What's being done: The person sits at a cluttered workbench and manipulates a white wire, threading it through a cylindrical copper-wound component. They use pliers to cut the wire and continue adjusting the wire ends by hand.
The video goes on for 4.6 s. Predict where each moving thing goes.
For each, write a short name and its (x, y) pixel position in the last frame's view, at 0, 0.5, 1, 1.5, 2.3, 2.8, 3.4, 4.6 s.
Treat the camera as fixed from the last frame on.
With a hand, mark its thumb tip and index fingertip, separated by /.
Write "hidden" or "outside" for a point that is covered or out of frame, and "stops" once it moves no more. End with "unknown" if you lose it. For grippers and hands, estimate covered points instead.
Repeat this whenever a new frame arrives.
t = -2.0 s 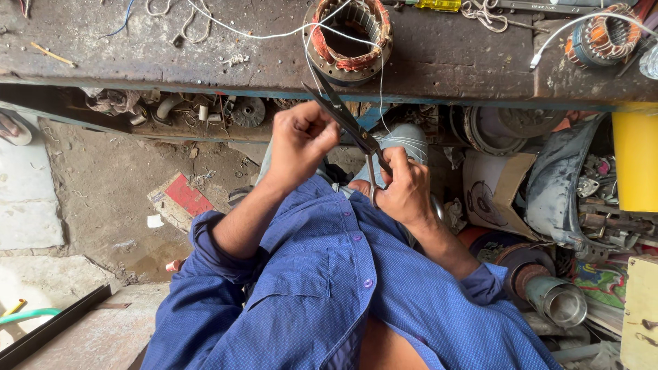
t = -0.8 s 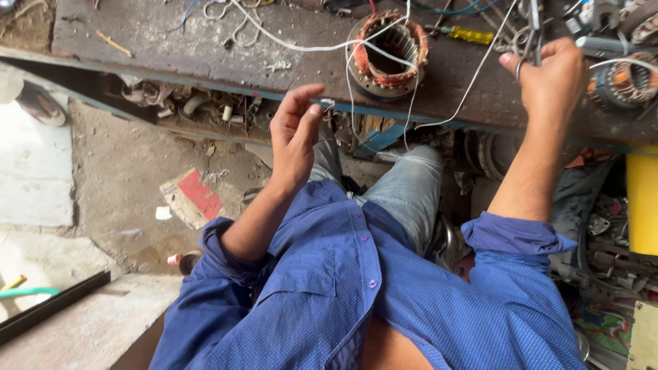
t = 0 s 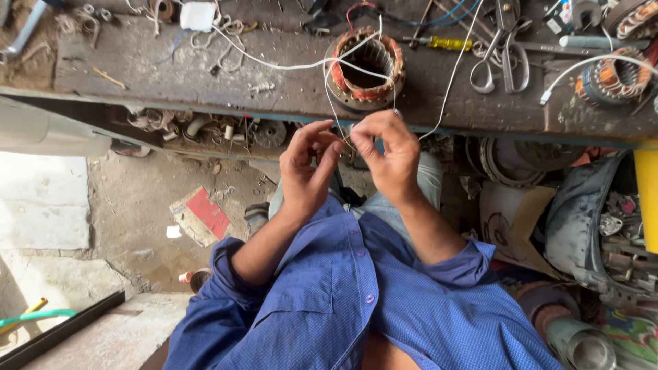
left hand: (339, 146)/(329, 121) (346, 149)/(338, 125) (350, 158)/(349, 143) (354, 213)/(354, 205) (274, 135)/(270, 131) (350, 175)/(347, 175) (316, 167)/(316, 167) (363, 191)/(361, 187)
right hand: (353, 135)/(358, 129) (360, 141)/(361, 133) (364, 152)/(366, 151) (364, 206)/(364, 205) (383, 182)/(381, 182) (363, 188)/(356, 176) (373, 213)/(372, 210) (402, 198)/(404, 192)

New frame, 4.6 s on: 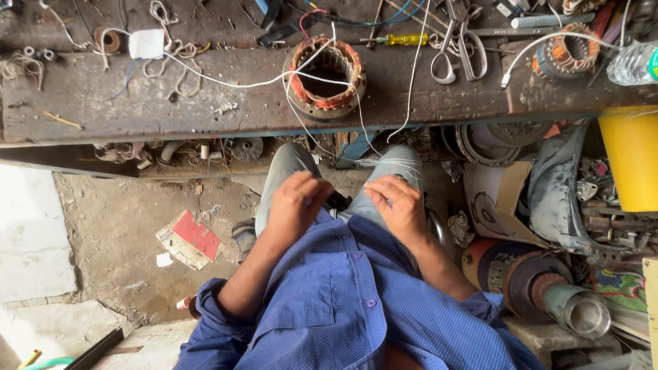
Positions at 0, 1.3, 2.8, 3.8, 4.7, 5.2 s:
long thin white string: (364, 128) (364, 128) (350, 180) (361, 182) (367, 168) (362, 161)
left hand: (329, 192)/(327, 188) (292, 147)/(293, 161) (286, 174)/(290, 183) (318, 140)/(321, 150) (339, 166)/(331, 163) (354, 177)/(349, 177)
right hand: (369, 191)/(370, 185) (334, 207)/(331, 216) (412, 175)/(400, 180) (391, 214)/(397, 217) (380, 184)/(375, 179) (369, 173)/(365, 169)

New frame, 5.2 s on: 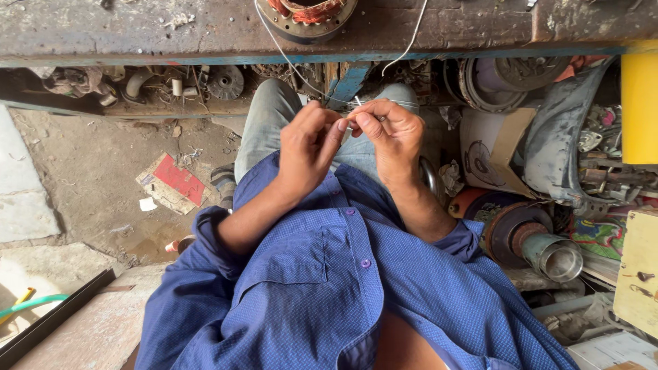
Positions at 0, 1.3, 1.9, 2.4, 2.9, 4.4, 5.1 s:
long thin white string: (355, 108) (340, 127) (348, 114) (347, 99) (347, 97) (339, 110) (336, 100)
left hand: (343, 121)/(338, 120) (341, 114)/(336, 116) (344, 110)/(338, 108) (336, 102)/(336, 106) (333, 98)/(332, 94) (329, 112)/(328, 101) (333, 121)/(332, 111)
right hand: (361, 117)/(356, 112) (349, 118)/(349, 117) (354, 112)/(352, 114) (359, 106)/(355, 108) (361, 108)/(353, 100) (353, 112)/(356, 101) (355, 108)/(348, 101)

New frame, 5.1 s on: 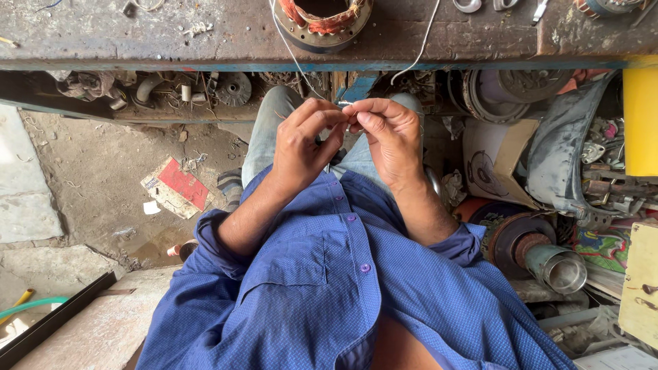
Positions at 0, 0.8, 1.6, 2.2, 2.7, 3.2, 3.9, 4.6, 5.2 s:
long thin white string: (347, 106) (354, 88) (340, 99) (340, 114) (345, 122) (349, 108) (334, 125) (345, 144) (347, 134)
left hand: (343, 127)/(343, 117) (343, 102)/(346, 87) (337, 109)/(336, 108) (335, 121)/(328, 117) (340, 124)/(337, 114) (336, 128)/(325, 106) (326, 135)/(324, 139) (323, 154)/(316, 150) (334, 155)/(331, 152)
right hand: (364, 114)/(358, 108) (361, 101)/(363, 90) (349, 111)/(345, 105) (348, 119)/(344, 114) (346, 124)/(340, 113) (357, 113)/(352, 110) (336, 137)/(339, 134) (343, 150)/(344, 150) (346, 141)/(348, 140)

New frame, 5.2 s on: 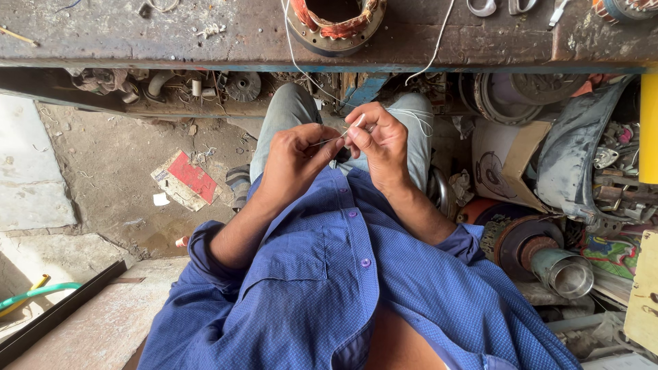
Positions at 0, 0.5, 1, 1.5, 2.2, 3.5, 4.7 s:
long thin white string: (356, 123) (364, 133) (363, 141) (342, 146) (352, 131) (397, 91) (380, 94)
left hand: (342, 144)/(339, 141) (342, 146)/(342, 148) (333, 147)/(339, 147) (324, 139)/(331, 142) (323, 132)/(330, 134) (372, 91)/(357, 88) (391, 107)/(377, 87)
right hand: (354, 130)/(356, 130) (360, 138)/(368, 137) (359, 149)/(369, 144) (348, 145)/(354, 138) (356, 128)/(359, 122) (404, 95)/(411, 90) (381, 113)/(380, 106)

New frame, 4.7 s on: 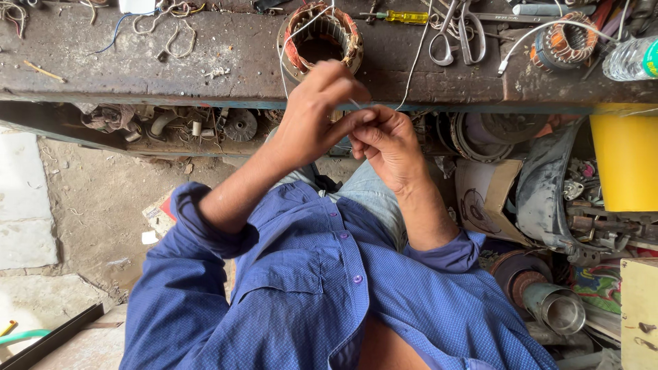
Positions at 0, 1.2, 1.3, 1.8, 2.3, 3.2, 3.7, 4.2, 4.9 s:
long thin white string: (359, 107) (345, 118) (344, 118) (339, 108) (343, 124) (338, 126) stops
left hand: (367, 116)/(355, 99) (335, 119)/(330, 121) (334, 118)/(329, 121) (336, 126)/(331, 119) (335, 127)/(333, 122) (335, 130)/(330, 122) (332, 133)/(330, 116) stops
right hand: (361, 126)/(360, 120) (350, 124)/(349, 120) (349, 123)/(348, 119) (349, 120)/(346, 112) (348, 128)/(346, 115) (344, 126)/(342, 121) (338, 134)/(338, 131) (334, 137)/(337, 134) (347, 132)/(346, 129)

